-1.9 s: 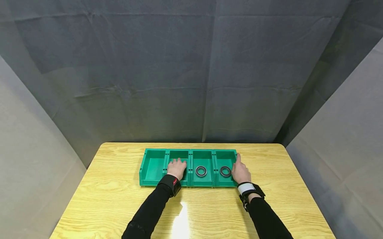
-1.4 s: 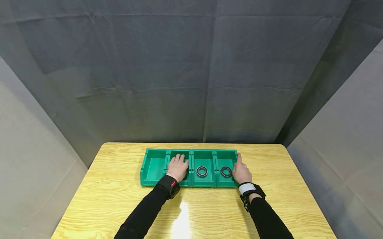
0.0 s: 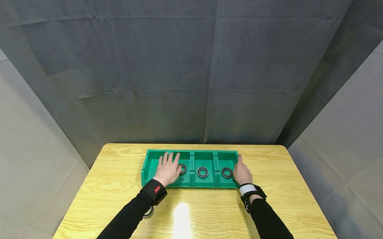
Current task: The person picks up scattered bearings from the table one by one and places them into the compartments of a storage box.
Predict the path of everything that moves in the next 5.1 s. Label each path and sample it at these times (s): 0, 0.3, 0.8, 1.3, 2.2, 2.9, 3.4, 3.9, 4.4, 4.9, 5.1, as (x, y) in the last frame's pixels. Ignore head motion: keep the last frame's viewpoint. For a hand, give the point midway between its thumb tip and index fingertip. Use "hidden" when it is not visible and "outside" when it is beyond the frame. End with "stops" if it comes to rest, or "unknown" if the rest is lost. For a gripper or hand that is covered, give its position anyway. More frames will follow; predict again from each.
left hand: (181, 159) (178, 157) (166, 154) (153, 160) (153, 182) (156, 198) (158, 205) (157, 208) stops

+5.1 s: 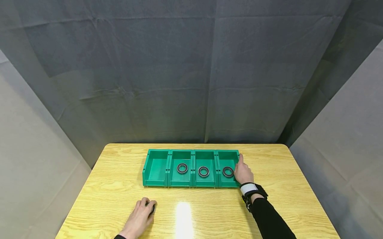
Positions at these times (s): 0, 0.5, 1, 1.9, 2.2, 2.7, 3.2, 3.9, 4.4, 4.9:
black and silver ring bearing: (149, 208) (149, 207) (148, 195) (151, 175) (153, 172) (155, 169) (157, 169) (159, 170) (160, 170) (160, 173)
left hand: (158, 208) (158, 206) (156, 195) (158, 174) (160, 170) (162, 167) (164, 165) (164, 164) (164, 166) (164, 168)

